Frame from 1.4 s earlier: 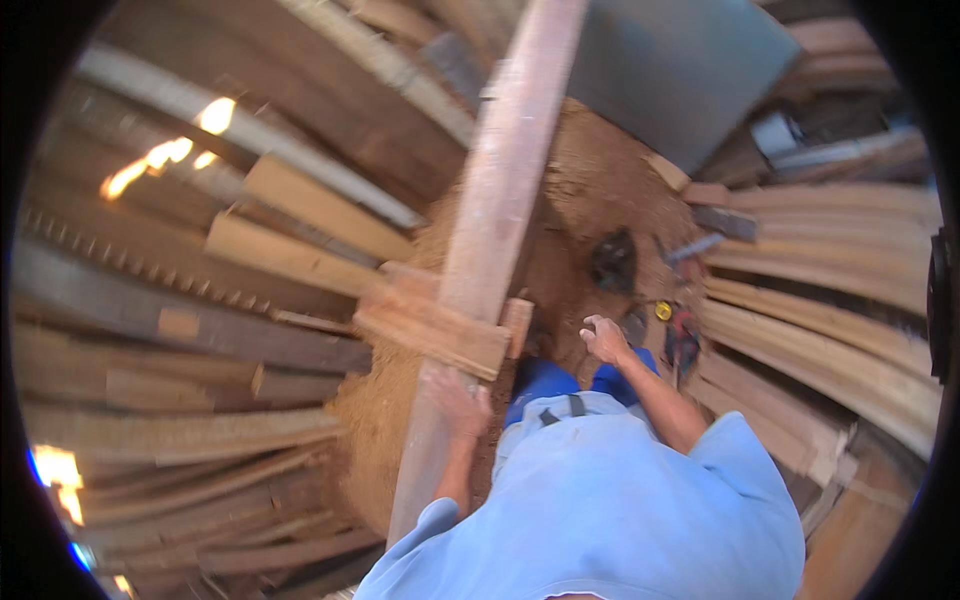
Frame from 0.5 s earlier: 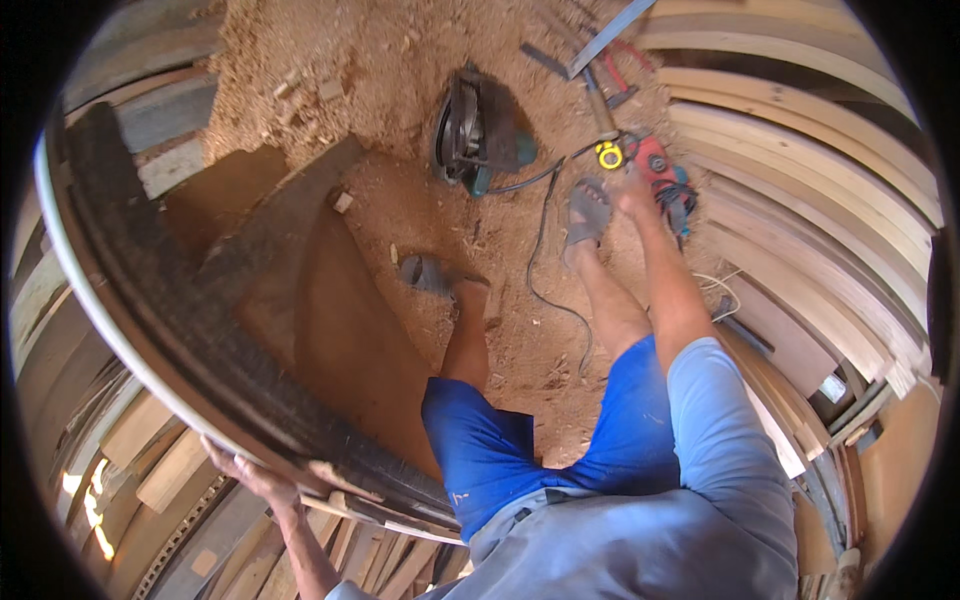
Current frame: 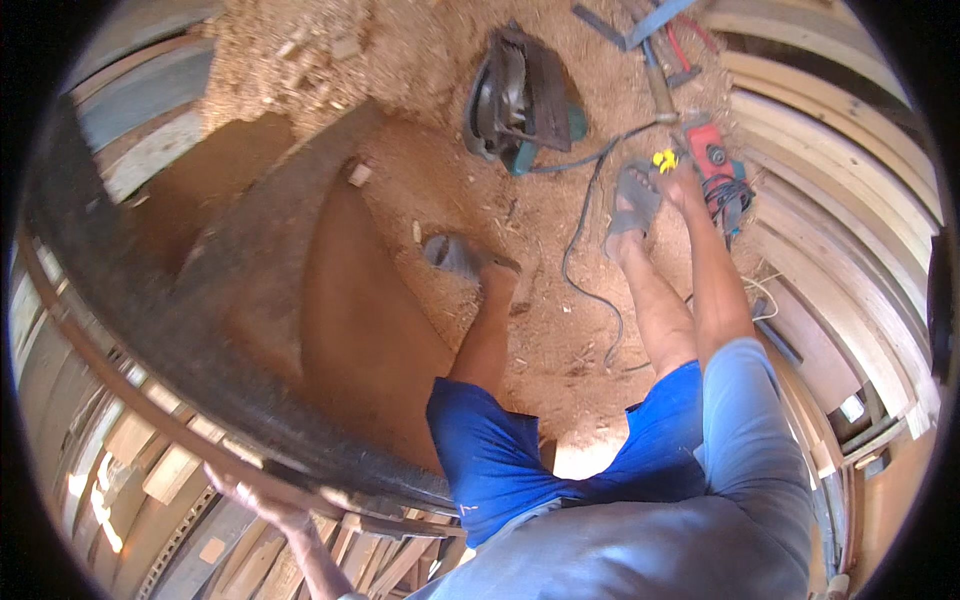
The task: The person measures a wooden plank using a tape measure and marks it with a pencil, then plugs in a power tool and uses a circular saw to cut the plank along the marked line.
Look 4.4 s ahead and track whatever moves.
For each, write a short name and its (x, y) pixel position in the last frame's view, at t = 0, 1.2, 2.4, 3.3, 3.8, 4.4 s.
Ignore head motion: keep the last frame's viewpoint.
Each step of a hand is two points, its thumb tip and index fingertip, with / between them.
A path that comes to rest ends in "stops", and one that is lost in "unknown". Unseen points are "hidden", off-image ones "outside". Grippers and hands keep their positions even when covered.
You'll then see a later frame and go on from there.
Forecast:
yellow tape measure: (665, 160) outside (108, 325) (302, 487) (301, 489) (268, 460)
left hand: (257, 497)/(212, 461) (131, 462)/(142, 462) (392, 470)/(383, 467) (384, 480)/(374, 475) (385, 481)/(370, 476) (449, 504)/(401, 492)
right hand: (652, 170)/(680, 157) (573, 555)/(563, 513) (59, 317)/(91, 293) (282, 471)/(304, 476) (279, 475)/(299, 477) (222, 472)/(206, 409)

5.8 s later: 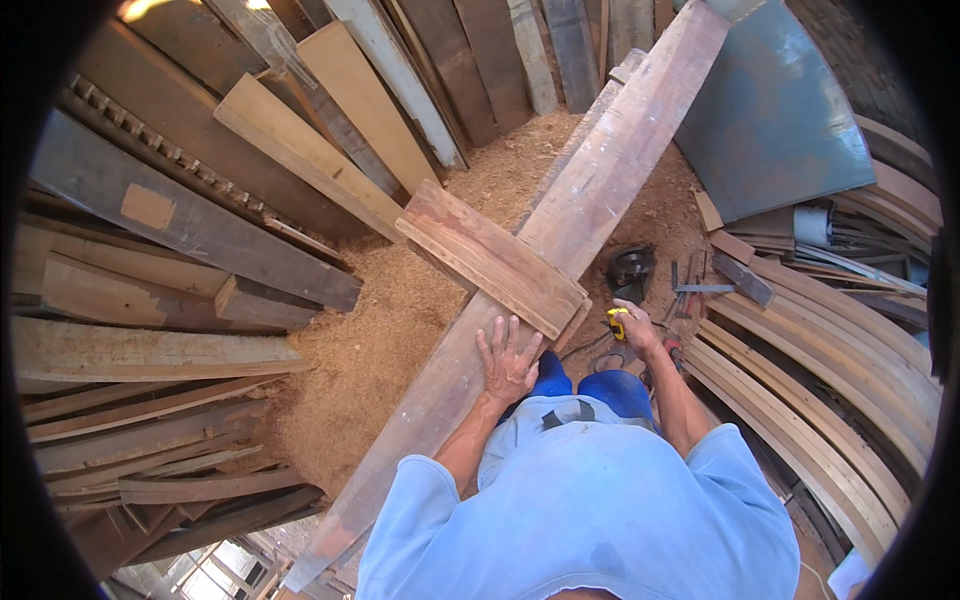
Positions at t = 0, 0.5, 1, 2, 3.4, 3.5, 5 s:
yellow tape measure: (617, 324) (624, 328) (637, 336) (619, 374) (593, 423) (594, 424) (555, 585)
left hand: (534, 369)/(540, 333) (536, 363)/(540, 331) (531, 363)/(536, 331) (515, 367)/(524, 335) (524, 340)/(515, 303) (524, 338)/(515, 301) (598, 599)/(602, 591)
right hand: (616, 315)/(613, 302) (619, 333)/(628, 320) (636, 338)/(642, 331) (620, 376)/(622, 374) (596, 411)/(588, 406) (597, 413)/(589, 409) (556, 584)/(561, 580)

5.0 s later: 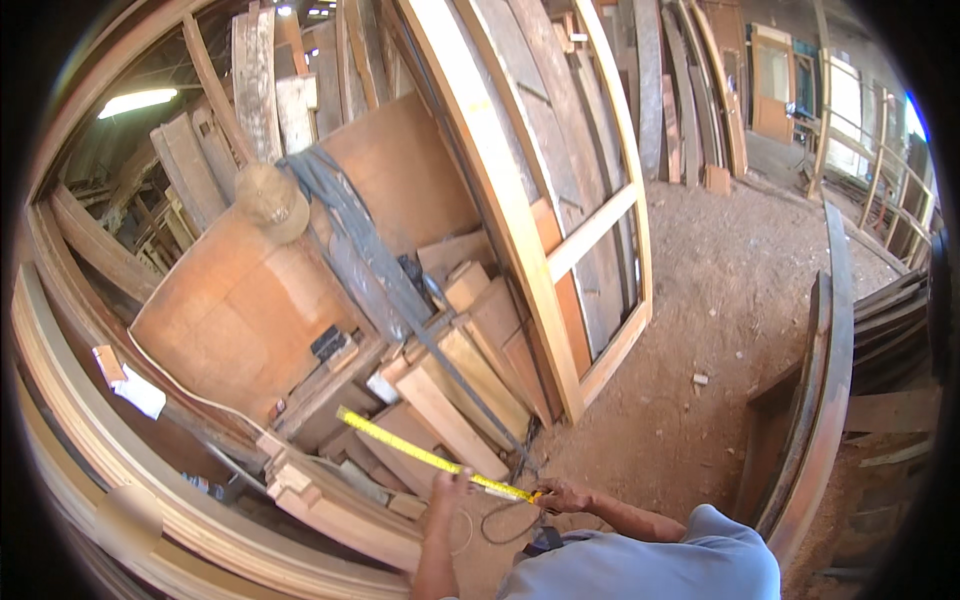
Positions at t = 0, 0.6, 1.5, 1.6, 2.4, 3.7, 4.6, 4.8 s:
yellow tape measure: (537, 496) (557, 419) (584, 246) (586, 246) (577, 257) (584, 254) (583, 254) (573, 256)
left hand: (469, 466)/(467, 469) (485, 281)/(479, 296) (465, 60)/(462, 73) (467, 62)/(462, 73) (423, 56)/(410, 56) (429, 43)/(413, 49) stops
right hand: (535, 502)/(528, 497) (559, 423)/(551, 410) (575, 269)/(566, 265) (576, 269)/(566, 264) (553, 306)/(550, 297) (557, 297)/(553, 290) (555, 294)/(553, 288) (548, 299)/(547, 297)

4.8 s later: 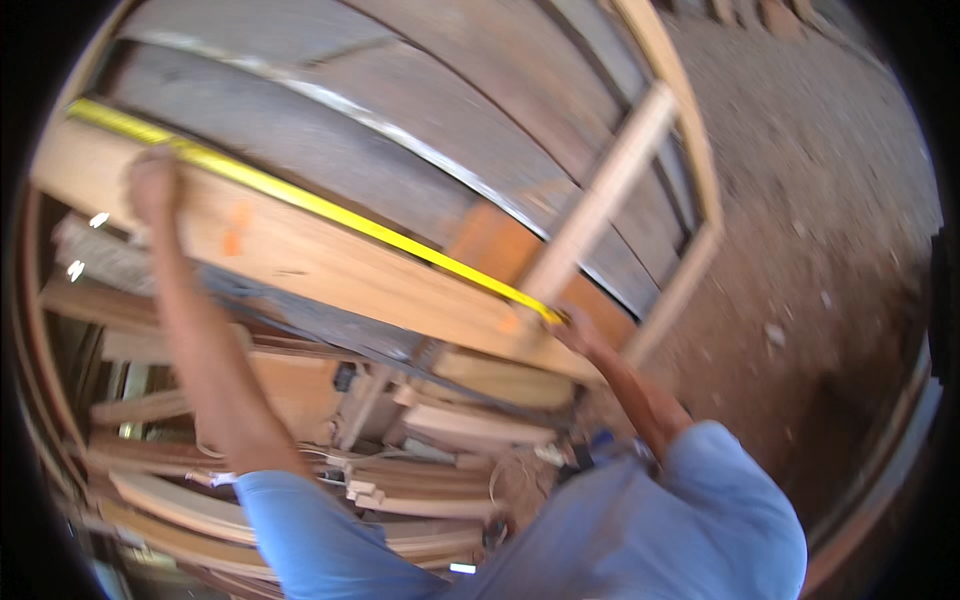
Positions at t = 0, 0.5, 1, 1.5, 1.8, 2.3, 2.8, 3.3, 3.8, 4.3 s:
yellow tape measure: (555, 318) (558, 319) (562, 317) (572, 311) (572, 312) (562, 334) (611, 432) (611, 429) (624, 393) (563, 467)
left hand: (183, 138)/(182, 153) (201, 131)/(200, 141) (179, 129)/(173, 141) (173, 123)/(163, 134) (172, 123)/(164, 135) (200, 111)/(196, 121) (557, 411)/(552, 419) (548, 443)/(548, 439) (604, 548)/(609, 550) (702, 535)/(711, 530)
right hand: (556, 319)/(559, 308) (569, 315)/(566, 307) (574, 317)/(567, 309) (564, 319)/(564, 304) (563, 317)/(563, 303) (577, 326)/(575, 304) (604, 439)/(603, 424) (609, 444)/(618, 432) (615, 413)/(622, 403) (562, 485)/(567, 475)

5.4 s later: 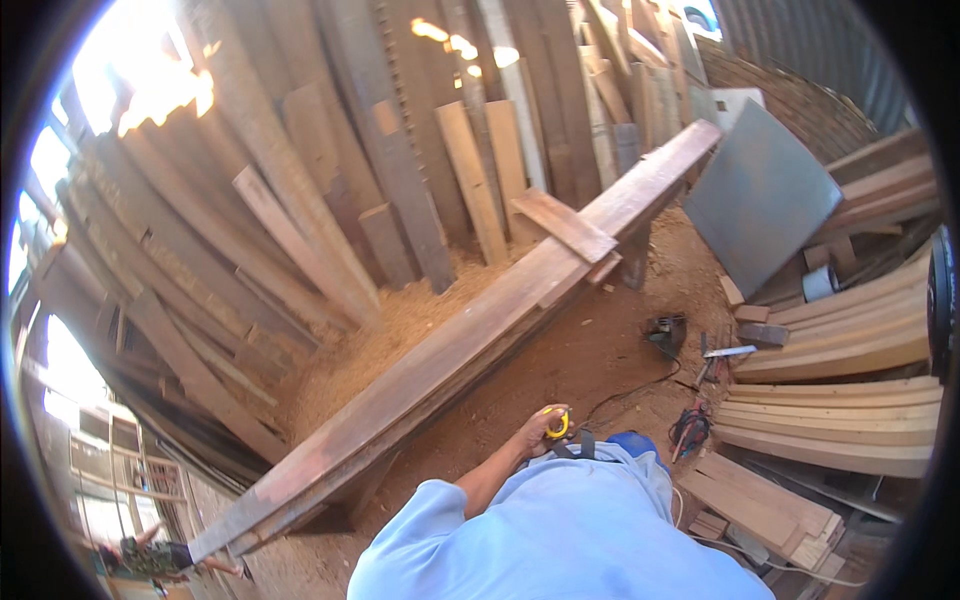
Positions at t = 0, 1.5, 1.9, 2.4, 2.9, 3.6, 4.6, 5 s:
yellow tape measure: (557, 424) (655, 335) (672, 347) (679, 358) (671, 359) (682, 362) (674, 403) (672, 414)
left hand: (564, 413)/(570, 410) (580, 310)/(576, 272) (560, 320)/(573, 289) (558, 322)/(570, 293) (557, 322)/(571, 290) (549, 322)/(561, 292) (525, 318)/(546, 284) (534, 310)/(546, 288)
right hand: (678, 483)/(673, 488) (654, 327)/(650, 332) (667, 341)/(665, 346) (672, 352)/(672, 357) (664, 354)/(665, 360) (671, 371)/(677, 375) (681, 414)/(684, 411) (673, 425)/(678, 422)

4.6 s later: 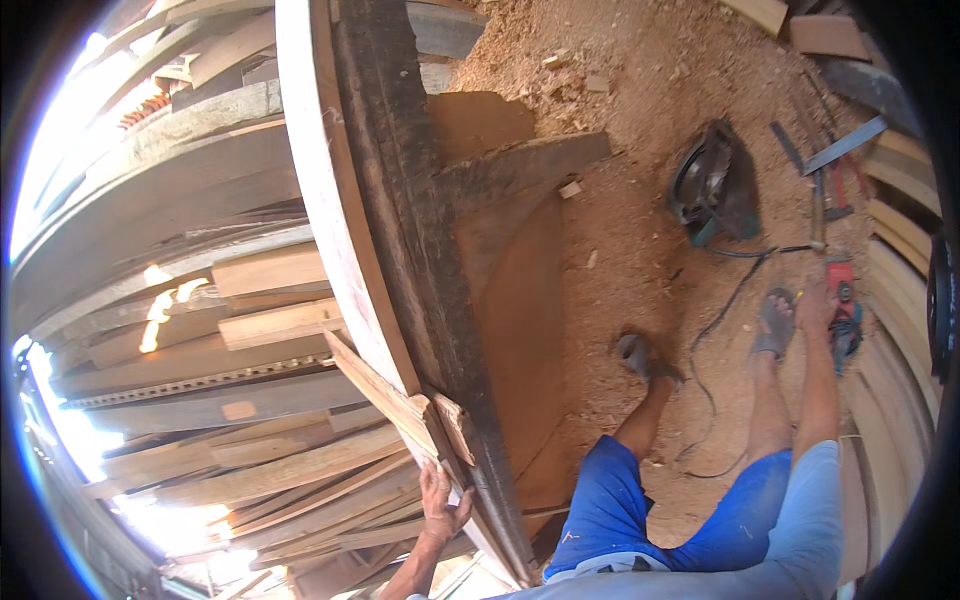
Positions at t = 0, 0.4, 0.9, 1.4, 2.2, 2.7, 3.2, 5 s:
yellow tape measure: (791, 306) (798, 280) (800, 283) stops
teal circular saw: (714, 186) (714, 186) (714, 186) (714, 186) (727, 474) (462, 565) (407, 506) (394, 478)
left hand: (469, 493)/(441, 465) (463, 497)/(446, 471) (453, 501)/(436, 473) (463, 497)/(442, 473) (487, 473)/(462, 444) (494, 461)/(475, 433) (500, 465)/(462, 438) (504, 470)/(449, 441)
right hand: (811, 295)/(814, 278) (808, 284)/(812, 269) (769, 296)/(782, 284) (693, 256)/(694, 248) (732, 470)/(737, 445) outside/(477, 581) (413, 548)/(412, 513) (407, 521)/(404, 494)

